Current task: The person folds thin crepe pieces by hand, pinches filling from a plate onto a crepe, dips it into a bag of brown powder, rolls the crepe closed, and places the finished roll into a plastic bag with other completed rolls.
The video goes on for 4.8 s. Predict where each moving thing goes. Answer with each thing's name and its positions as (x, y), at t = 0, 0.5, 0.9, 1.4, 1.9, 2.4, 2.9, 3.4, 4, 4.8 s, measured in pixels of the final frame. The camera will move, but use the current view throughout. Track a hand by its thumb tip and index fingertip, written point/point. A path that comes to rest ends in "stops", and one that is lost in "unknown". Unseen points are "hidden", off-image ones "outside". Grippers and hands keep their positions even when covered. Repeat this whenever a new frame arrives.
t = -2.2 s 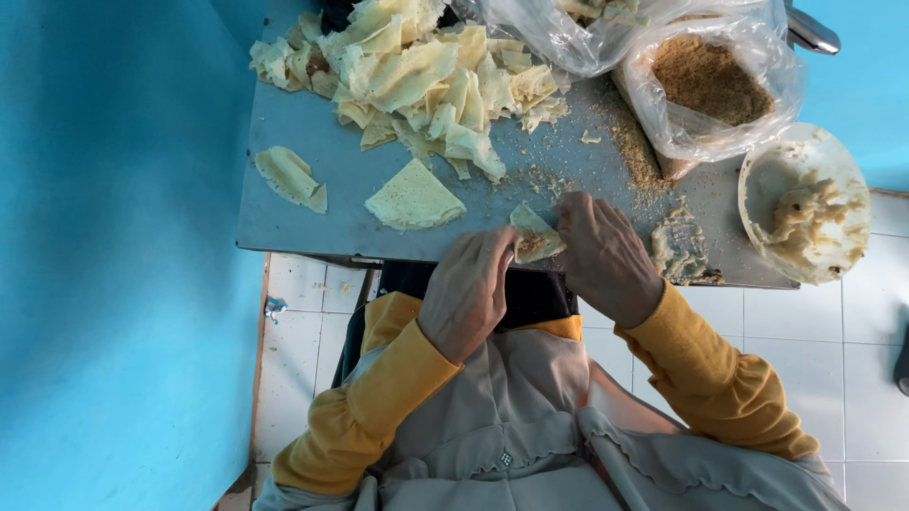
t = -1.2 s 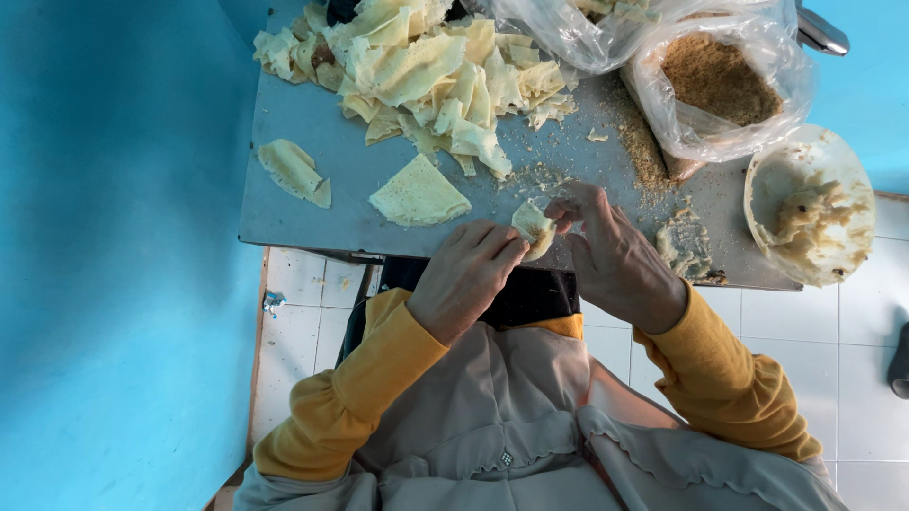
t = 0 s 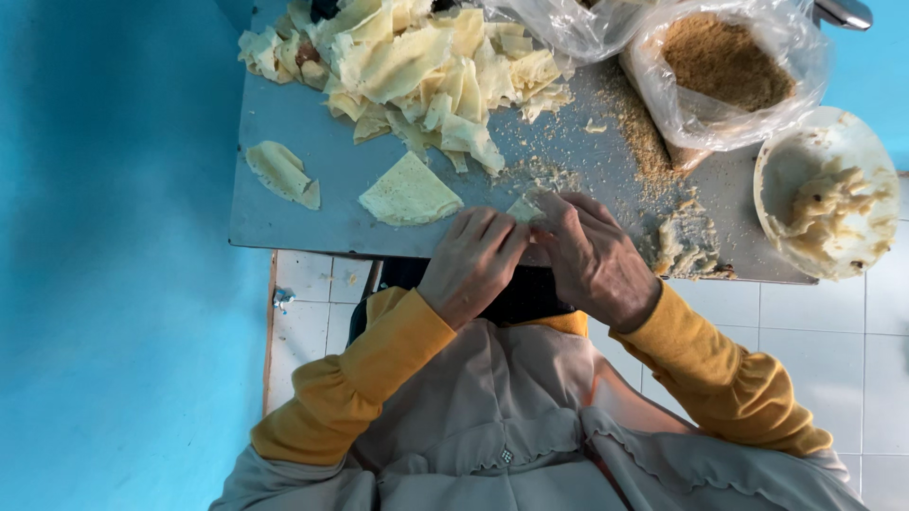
thin triangular crepe piece: (411, 194) (411, 194) (411, 194) (411, 194) (411, 194) (411, 194) (411, 194) (406, 194) (412, 190) (526, 236)
left hand: (521, 245)/(522, 232) (511, 238)/(514, 224) (513, 220)/(513, 215) (508, 234)/(509, 221) (522, 235)/(510, 185) outside (403, 150)/(384, 107) (383, 179)/(385, 156) (406, 202)/(380, 162) (499, 268)/(502, 243)
right hand: (538, 239)/(543, 198) (537, 237)/(538, 182) (545, 218)/(545, 161) (541, 229)/(546, 182) (540, 247)/(534, 185) (525, 220)/(520, 160) (590, 123)/(585, 74) (436, 212)/(419, 148) (442, 182)/(426, 121) (695, 240)/(667, 210)

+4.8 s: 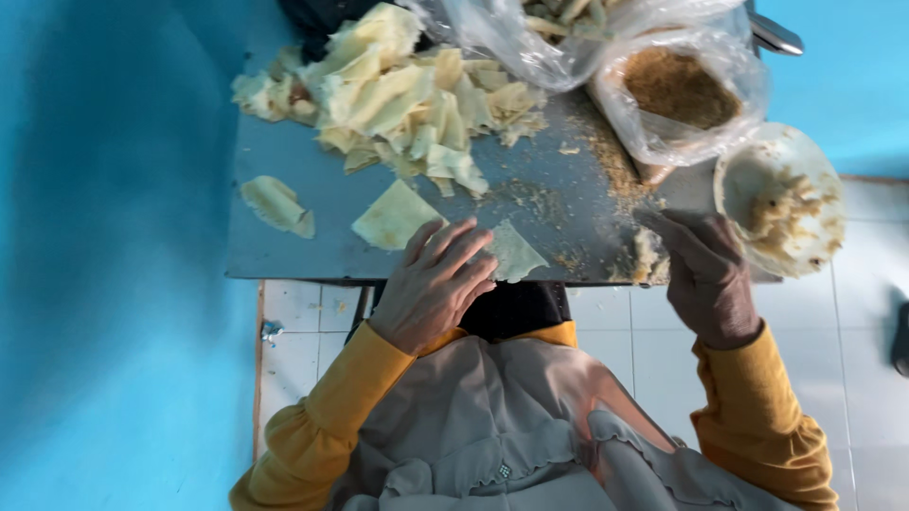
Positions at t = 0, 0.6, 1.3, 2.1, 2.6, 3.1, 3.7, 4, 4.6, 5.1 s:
left hand: (489, 284)/(490, 261) (484, 290)/(498, 265) (481, 294)/(498, 266) (484, 284)/(484, 268) (488, 272)/(475, 259) (483, 268)/(475, 263) (493, 264)/(485, 263) (492, 272)/(496, 252) (493, 296)/(511, 251) (498, 296)/(512, 257)
right hand: (668, 248)/(640, 222) (697, 270)/(665, 241) (548, 244)/(532, 216) (679, 112)/(669, 74) (682, 101)/(708, 69) (509, 263)/(518, 239) (547, 247)/(548, 223) (551, 249)/(551, 213) (551, 257)/(540, 213) (536, 263)/(520, 229)

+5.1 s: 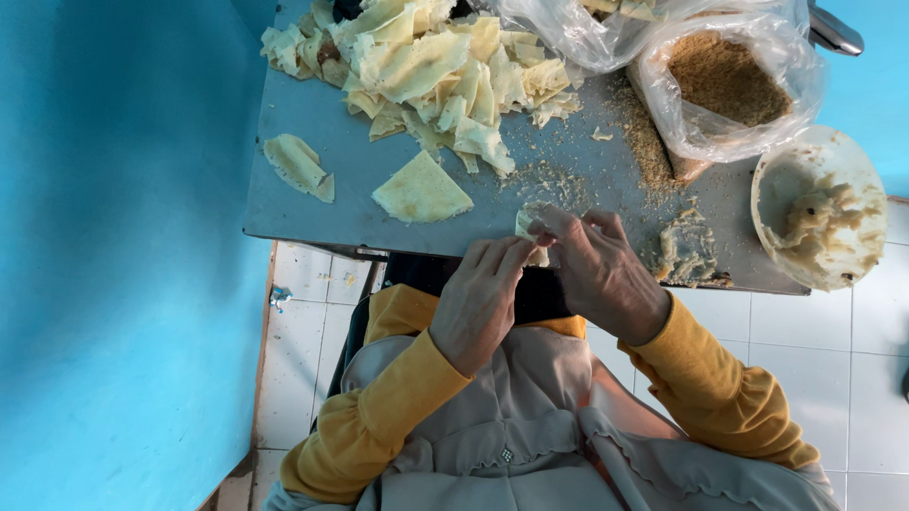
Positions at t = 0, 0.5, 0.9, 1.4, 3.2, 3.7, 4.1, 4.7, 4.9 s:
left hand: (513, 280)/(532, 241) (515, 258)/(526, 238) (520, 260)/(526, 237) (517, 246)/(520, 232) (420, 206)/(403, 156) (387, 210)/(389, 193) (391, 219)/(395, 210) (418, 236)/(422, 203) (435, 234)/(431, 202)
right hand: (557, 250)/(544, 212) (543, 254)/(546, 201) (546, 252)/(546, 204) (547, 246)/(548, 199) (561, 101)/(561, 69) (437, 211)/(416, 153) (438, 188)/(435, 139) (447, 172)/(443, 129) (449, 175)/(444, 134)

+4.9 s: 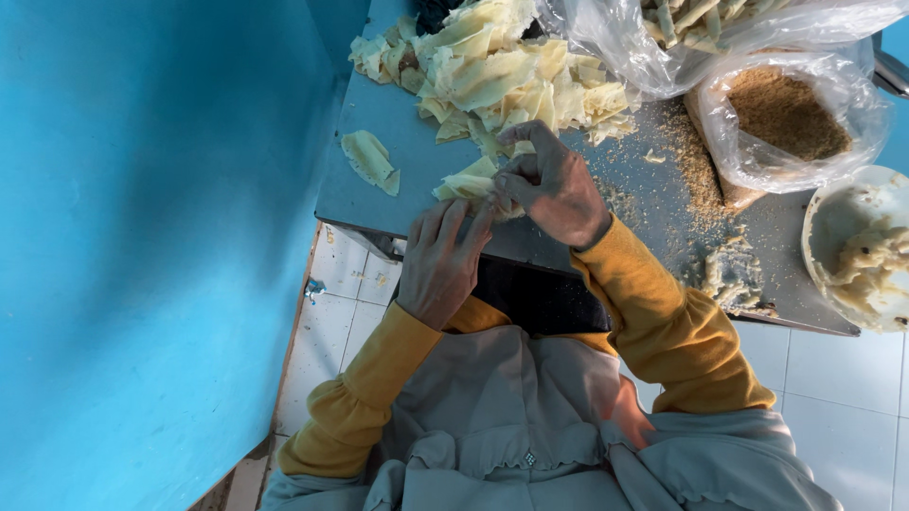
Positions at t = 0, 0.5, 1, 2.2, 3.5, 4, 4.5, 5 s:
thin triangular crepe piece: (479, 189) (615, 123) (569, 241) (565, 248) (569, 242) (555, 234) (561, 239) (565, 239)
left hand: (485, 235)/(486, 205) (481, 228)/(483, 200) (545, 271)/(550, 253) (535, 272)/(549, 256) (540, 269)/(548, 255) (539, 270)/(544, 255) (536, 267)/(545, 253) (542, 280)/(559, 255)
right hand: (505, 181)/(505, 143) (623, 128)/(638, 80) (733, 293)/(693, 253) (584, 252)/(562, 217) (754, 97)/(765, 83) (562, 265)/(557, 244) (598, 281)/(586, 252) (591, 265)/(592, 239)

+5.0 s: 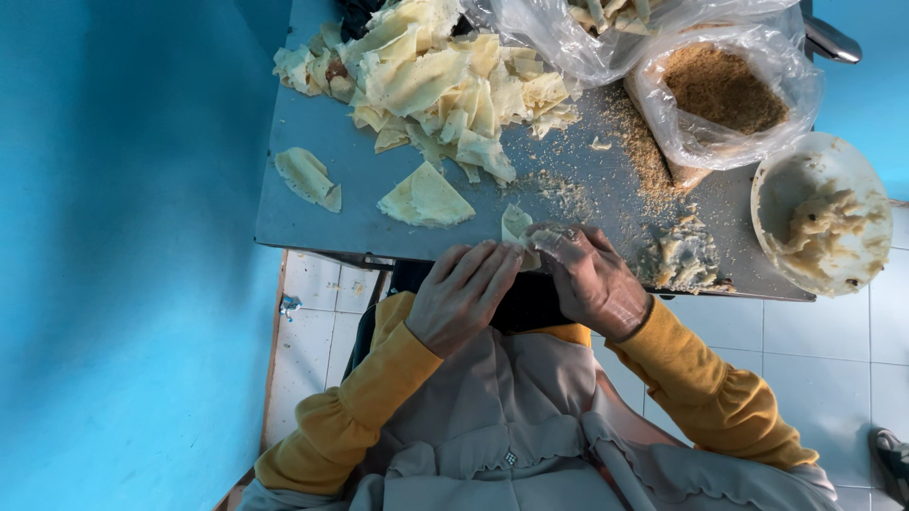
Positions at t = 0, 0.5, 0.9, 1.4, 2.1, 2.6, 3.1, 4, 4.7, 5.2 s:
thin triangular crepe piece: (520, 237) (515, 228) (520, 226) (522, 222) (517, 219) (514, 208) (631, 77) hidden hidden hidden
thin triangular crepe piece: (425, 199) (425, 199) (425, 199) (425, 199) (425, 199) (425, 199) (435, 198) (482, 136) (490, 54) (490, 54)
thin triangular crepe piece: hidden hidden hidden hidden hidden hidden hidden (435, 196) (516, 122) (530, 237)
left hand: (501, 281)/(514, 254) (512, 248)/(510, 237) (509, 264)/(514, 241) (507, 254)/(510, 238) (504, 255)/(505, 223) (520, 222)/(493, 161) (411, 219)/(401, 182) (418, 219)/(415, 213) (415, 209)/(404, 187) (501, 273)/(503, 247)
right hand: (547, 261)/(542, 237) (533, 240)/(532, 181) (531, 254)/(533, 211) (531, 252)/(532, 212) (546, 259)/(525, 213) (543, 235)/(529, 171) (636, 47)/outside (511, 98)/(512, 72) (524, 109)/(526, 62) (618, 247)/(602, 229)

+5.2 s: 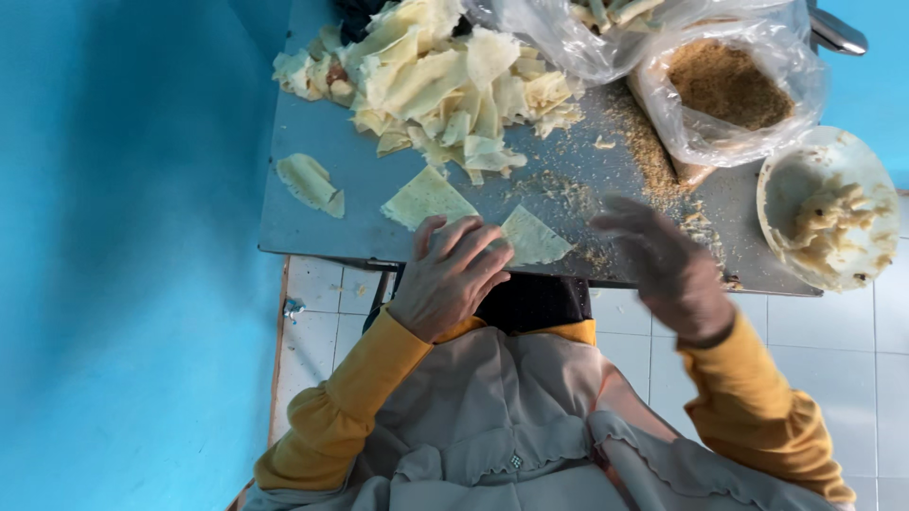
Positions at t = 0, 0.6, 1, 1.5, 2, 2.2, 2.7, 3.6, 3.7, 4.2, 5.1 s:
thin triangular crepe piece: (534, 238) (531, 242) (531, 242) (526, 246) (527, 243) (527, 242) (530, 242) (524, 244) stops
left hand: (505, 275)/(507, 249) (503, 275)/(506, 253) (504, 274)/(508, 253) (502, 279)/(508, 257) (500, 275)/(507, 256) (502, 276)/(506, 258) (503, 272)/(503, 256) (491, 264)/(475, 245) (492, 262)/(477, 249) (491, 258)/(480, 254) (494, 274)/(509, 250)
right hand: (623, 247)/(607, 230) (723, 275)/(681, 243) (710, 244)/(683, 229) (534, 257)/(511, 218) (560, 239)/(529, 216) (583, 250)/(556, 246) (673, 83)/(683, 72) (716, 87)/(744, 69) (674, 124)/(698, 98) (551, 277)/(537, 257) (558, 252)/(578, 224)

